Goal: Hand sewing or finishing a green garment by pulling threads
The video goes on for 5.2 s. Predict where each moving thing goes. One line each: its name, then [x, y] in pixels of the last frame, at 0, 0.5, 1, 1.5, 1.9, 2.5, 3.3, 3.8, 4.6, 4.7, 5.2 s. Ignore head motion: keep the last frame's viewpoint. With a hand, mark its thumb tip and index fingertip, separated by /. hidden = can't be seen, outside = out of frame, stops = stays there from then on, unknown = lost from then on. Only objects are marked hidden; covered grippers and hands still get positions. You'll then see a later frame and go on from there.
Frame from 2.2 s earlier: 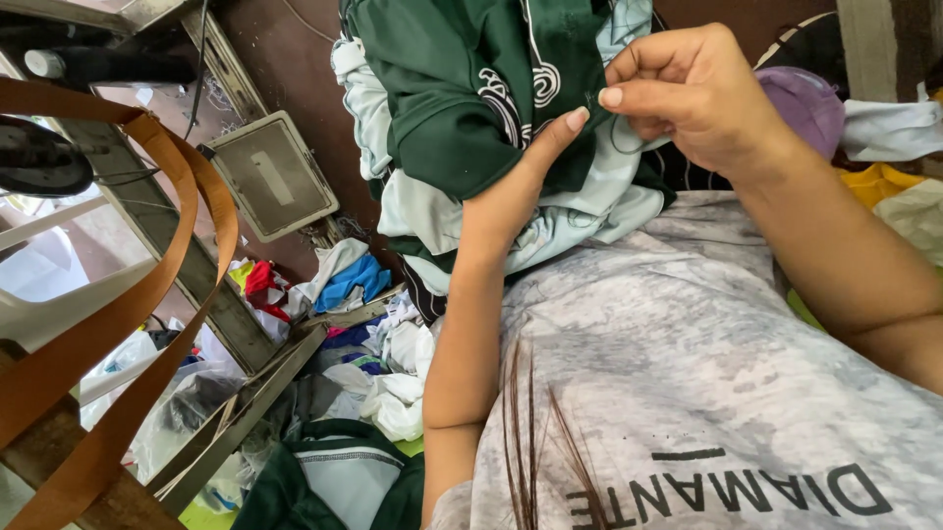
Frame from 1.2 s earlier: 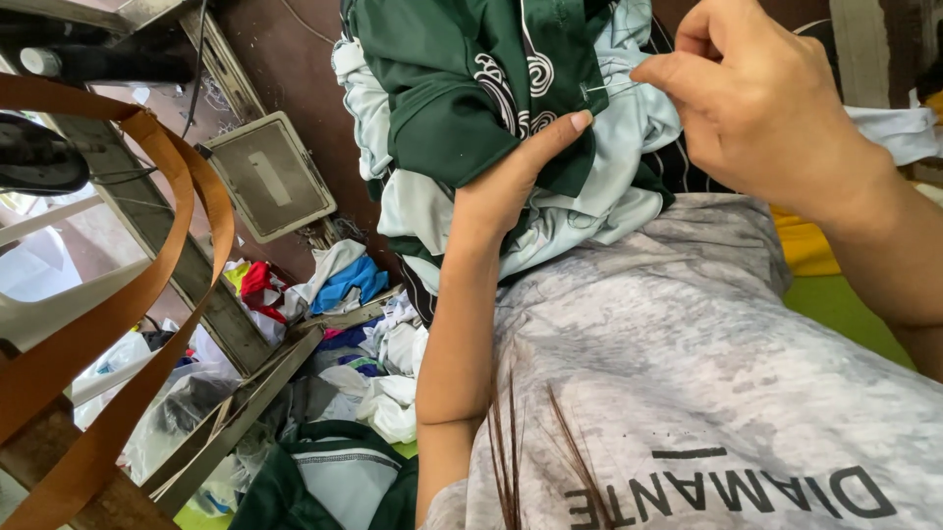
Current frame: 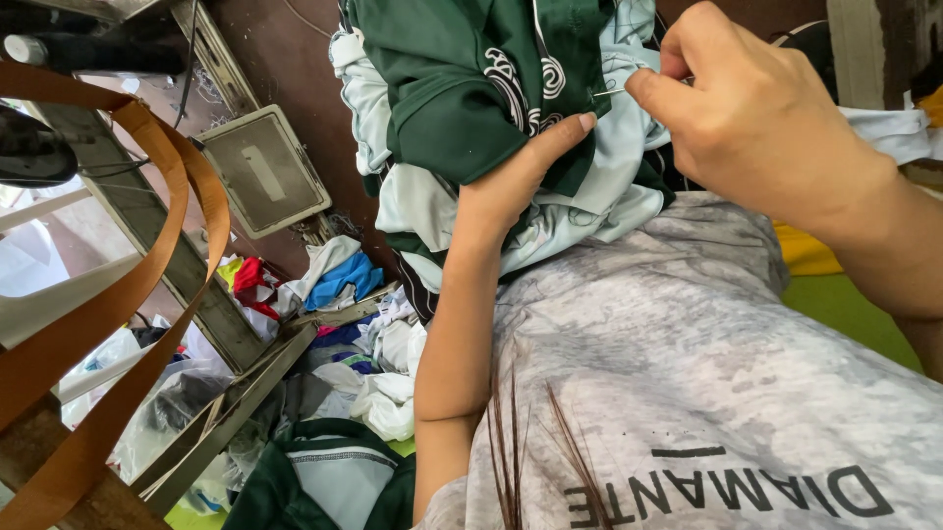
dark green garment with white pattern: [483, 84] [495, 88] [505, 91] [501, 95] [490, 91] [498, 90] [499, 79] [497, 75] [492, 91] [488, 87] [470, 35]
sewing needle with thread: [609, 93] [620, 108] [627, 118] [620, 130] [592, 128] hidden hidden [608, 79] [589, 75] [581, 68] hidden
left hand: [590, 113]/[579, 82] [598, 129]/[587, 94] [600, 142]/[585, 99] [600, 147]/[602, 115] [573, 136]/[545, 101] [593, 128]/[565, 96] [592, 121]/[567, 96] [593, 112]/[573, 77] [582, 112]/[559, 72] [576, 108]/[558, 69] [552, 113]/[528, 59]
right hand: [670, 91]/[667, 87] [691, 72]/[643, 89] [673, 76]/[636, 102] [640, 104]/[621, 124] [591, 131]/[584, 127] [612, 124]/[600, 113] [612, 113]/[597, 104] [626, 40]/[623, 48] [584, 46]/[620, 52] [574, 41]/[609, 48] [571, 56]/[598, 60]

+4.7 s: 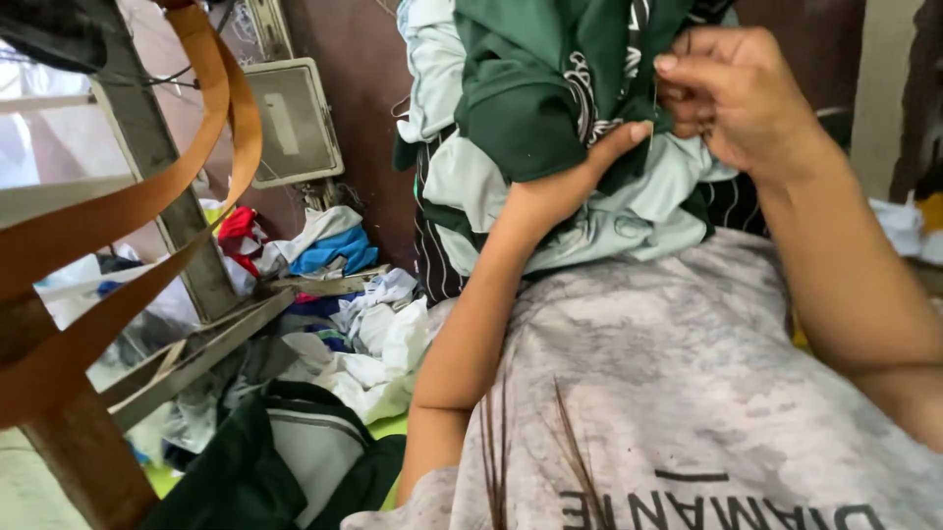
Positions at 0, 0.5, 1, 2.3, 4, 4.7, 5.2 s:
dark green garment with white pattern: [563, 81] [562, 25] [575, 31] [588, 48] [576, 1] [582, 7] [586, 22]
left hand: [644, 126]/[632, 85] [622, 124]/[608, 67] [641, 109]/[594, 69] [630, 119]/[607, 79] [612, 79]/[573, 44] [620, 103]/[589, 53] [629, 105]/[616, 72]
right hand: [658, 64]/[689, 80] [650, 77]/[673, 89] [636, 87]/[639, 89] [652, 118]/[648, 117] unknown

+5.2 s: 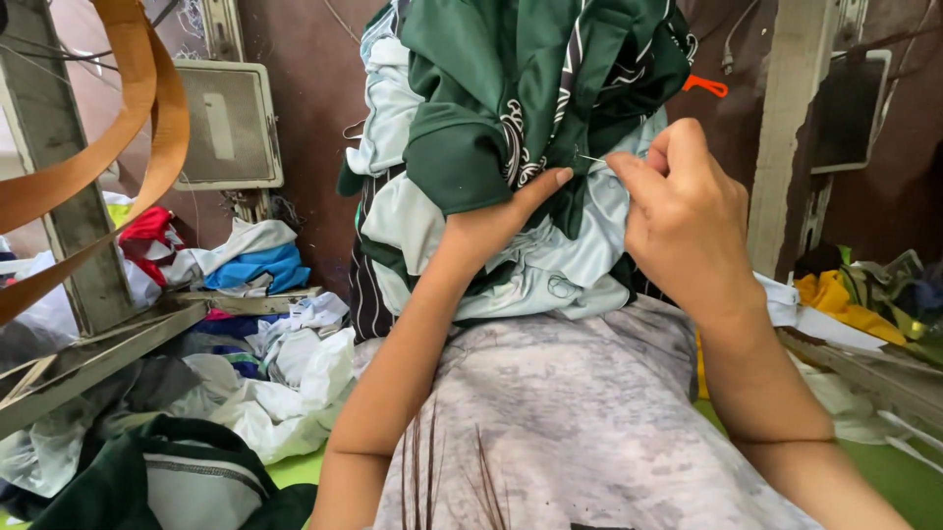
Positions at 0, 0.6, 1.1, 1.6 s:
sewing needle with thread: [591, 158] [592, 167] [602, 177] [597, 178]
right hand: [655, 186]/[614, 155] [642, 160]/[605, 158] [642, 158]/[615, 163] [630, 176]/[610, 166]

